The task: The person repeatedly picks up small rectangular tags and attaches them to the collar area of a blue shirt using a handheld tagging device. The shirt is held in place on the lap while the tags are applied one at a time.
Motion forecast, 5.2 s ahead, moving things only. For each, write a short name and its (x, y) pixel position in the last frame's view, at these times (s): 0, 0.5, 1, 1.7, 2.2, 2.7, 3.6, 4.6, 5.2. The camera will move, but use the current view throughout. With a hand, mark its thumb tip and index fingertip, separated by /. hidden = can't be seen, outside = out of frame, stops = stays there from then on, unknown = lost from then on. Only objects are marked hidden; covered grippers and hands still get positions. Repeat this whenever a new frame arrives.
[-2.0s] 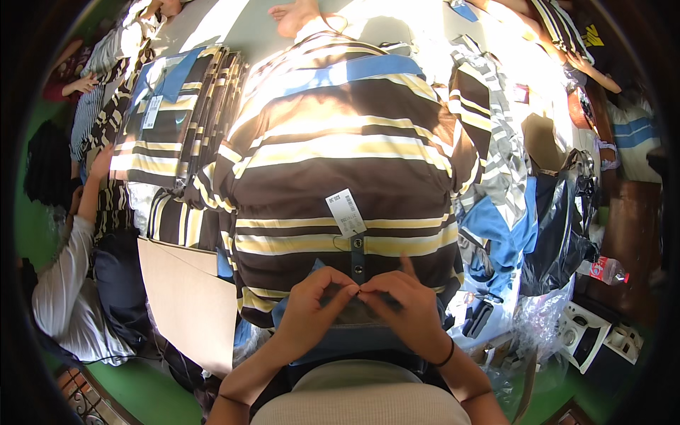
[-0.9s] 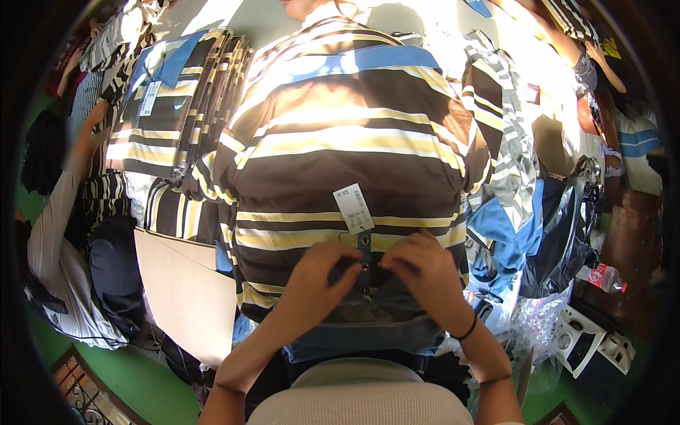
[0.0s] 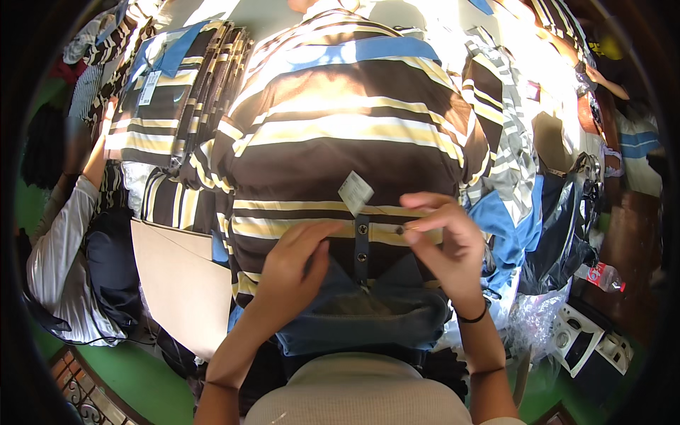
white rectangular hang tag: (355, 192) (416, 267) (457, 322) (457, 322) (457, 322) (457, 322) (426, 323) (434, 324) (435, 324)
left hand: (324, 256)/(336, 235) (303, 314)/(303, 300) (416, 254)/(411, 242) (382, 356)/(400, 336) (356, 308)/(367, 293) (357, 306)/(359, 298) (314, 345)/(335, 332) (361, 348)/(354, 326) (362, 348)/(355, 325)
right hand: (410, 233)/(416, 227) (454, 327)/(458, 324) (433, 351)/(437, 349) (442, 319)/(443, 316) (422, 345)/(425, 342) (420, 345)/(424, 342) (388, 350)/(389, 345) (372, 343)/(373, 333) (374, 343)/(373, 337)

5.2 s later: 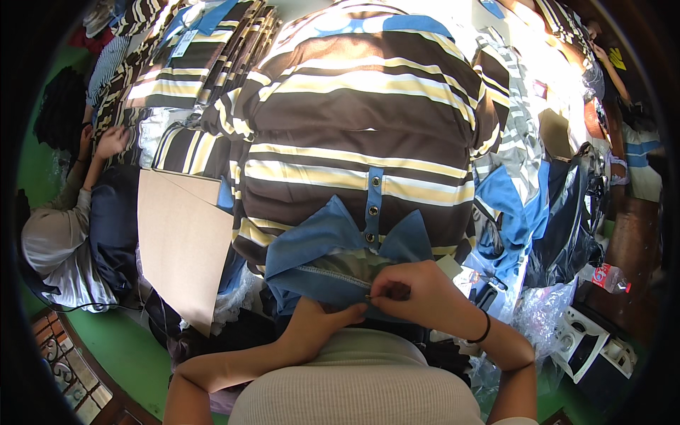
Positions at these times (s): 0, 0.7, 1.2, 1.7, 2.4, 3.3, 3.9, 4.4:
white rectangular hang tag: (448, 268) (446, 284) (447, 287) (440, 293) (440, 285) stops
left hand: (364, 309)/(358, 287) (363, 308)/(358, 290) (335, 329)/(334, 324) (350, 305)/(353, 283) (355, 288)/(351, 282) stops
right hand: (378, 303)/(378, 296) (369, 300)/(368, 291) (371, 302)/(370, 293) (365, 301)/(366, 292) (359, 299)/(368, 279) (360, 299)/(363, 287) stops

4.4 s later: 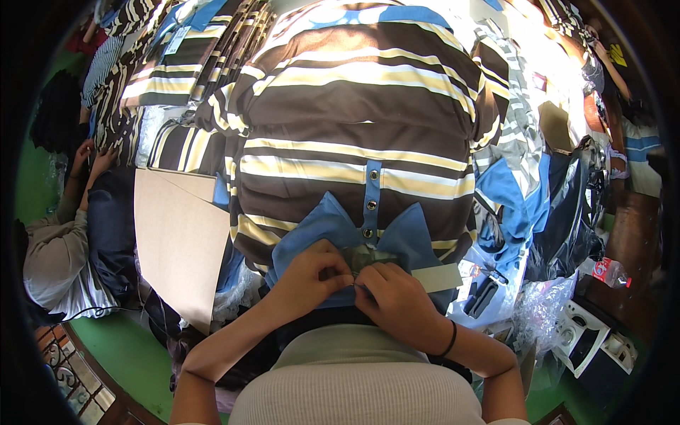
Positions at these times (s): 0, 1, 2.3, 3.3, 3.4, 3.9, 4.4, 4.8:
black and white thread snips: hidden (523, 259) (497, 247) (391, 257) (391, 258) (390, 257) (388, 257) (384, 250)
left hand: (350, 282)/(346, 279) (354, 301)/(356, 280) (360, 250)/(362, 246) (357, 254)/(358, 249) (357, 254)/(358, 247) (359, 251)/(359, 248) (354, 247)/(352, 241) (353, 240)/(352, 235)
right hand: (361, 293)/(366, 285) (506, 274)/(510, 273) (497, 245)/(492, 228) (399, 271)/(418, 264) (400, 270)/(417, 263) (398, 267)/(414, 261) (397, 269)/(415, 261) (390, 267)/(410, 260)

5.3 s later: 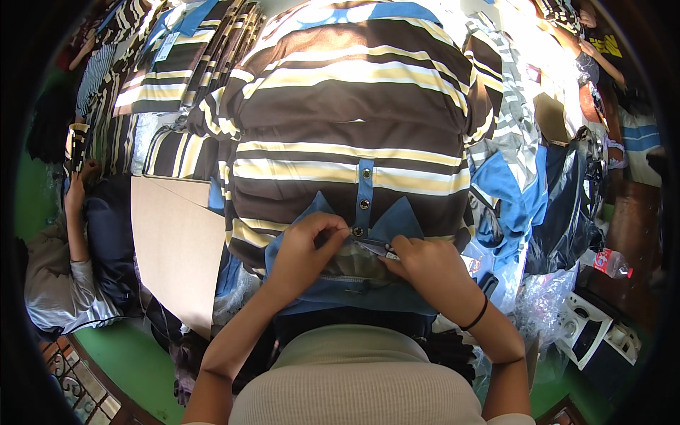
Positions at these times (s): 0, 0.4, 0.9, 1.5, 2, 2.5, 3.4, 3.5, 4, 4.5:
black and white thread snips: (380, 248) (394, 240) (412, 208) (392, 208) stops
left hand: (345, 235)/(343, 229) (344, 239)/(344, 233) (343, 243)/(344, 238) (365, 220)/(378, 223) (386, 238)/(396, 230) (377, 229)/(390, 206) (376, 229)/(389, 210) (376, 229)/(388, 210) (376, 229)/(384, 214) (354, 198)/(367, 194)
right hand: (387, 265)/(405, 258) (399, 263)/(418, 249) (405, 225)/(426, 204) (383, 243)/(385, 220) (412, 247)/(410, 233) (509, 378)/(508, 380) (498, 402)/(495, 400) (505, 400)/(502, 398) (491, 392)/(487, 399) (481, 407)/(481, 407)

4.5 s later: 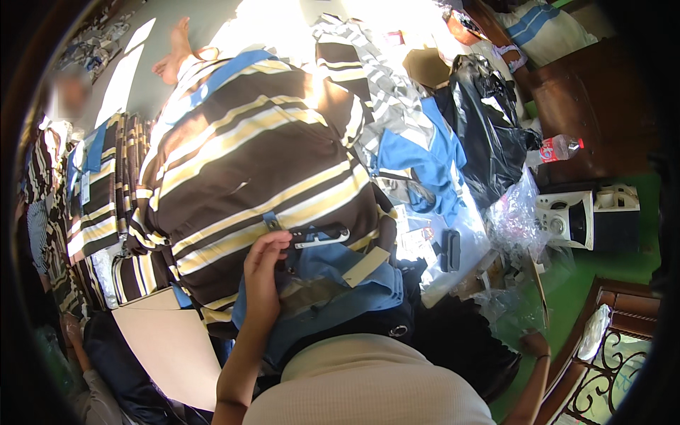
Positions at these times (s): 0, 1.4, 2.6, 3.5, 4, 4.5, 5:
brown striped polo shirt with blue collar: (266, 207) (268, 212) (269, 216) (246, 149) (256, 159) (254, 151) (254, 151)
white rectangular hang tag: (365, 267) (365, 267) (330, 239) hidden hidden hidden hidden
black and white thread snips: (317, 237) (371, 240) (422, 257) (280, 60) (396, 84) hidden hidden
left hand: (278, 244)/(287, 235) (267, 346)/(271, 323) (242, 351)/(238, 337) (172, 143)/(164, 128) (170, 135)/(162, 127) (161, 117)/(152, 101) (193, 147)/(182, 118)
right hand: (524, 339)/(524, 339) (365, 259)/(349, 241) (404, 272)/(387, 262) (271, 67)/(278, 66) (393, 95)/(391, 112) (454, 234)/(459, 222) (412, 251)/(409, 236)

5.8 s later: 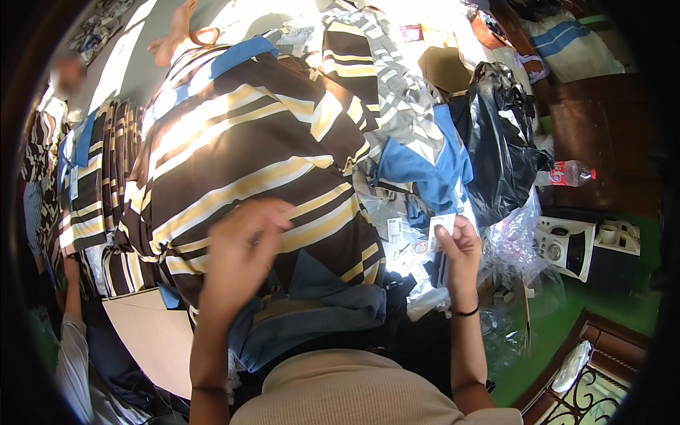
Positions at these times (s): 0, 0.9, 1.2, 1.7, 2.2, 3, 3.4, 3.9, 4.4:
white rectangular hang tag: (442, 231) (214, 240) (218, 238) (220, 238) (228, 247) (237, 248) (229, 249) stops
left hand: (284, 225)/(284, 213) (217, 254)/(216, 255) (220, 254)/(219, 251) (222, 253)/(221, 252) (228, 262)/(221, 269) (252, 259)/(237, 246) (295, 281)/(292, 273) (271, 273)/(277, 272) (269, 267)/(268, 261)
right hand: (438, 228)/(441, 216) (431, 248)/(436, 241) (426, 246)/(430, 246) (443, 250)/(443, 249) (421, 247)/(426, 246) (404, 241)/(403, 231) (296, 275)/(298, 268) (285, 273)/(283, 270) (282, 266)/(280, 263)

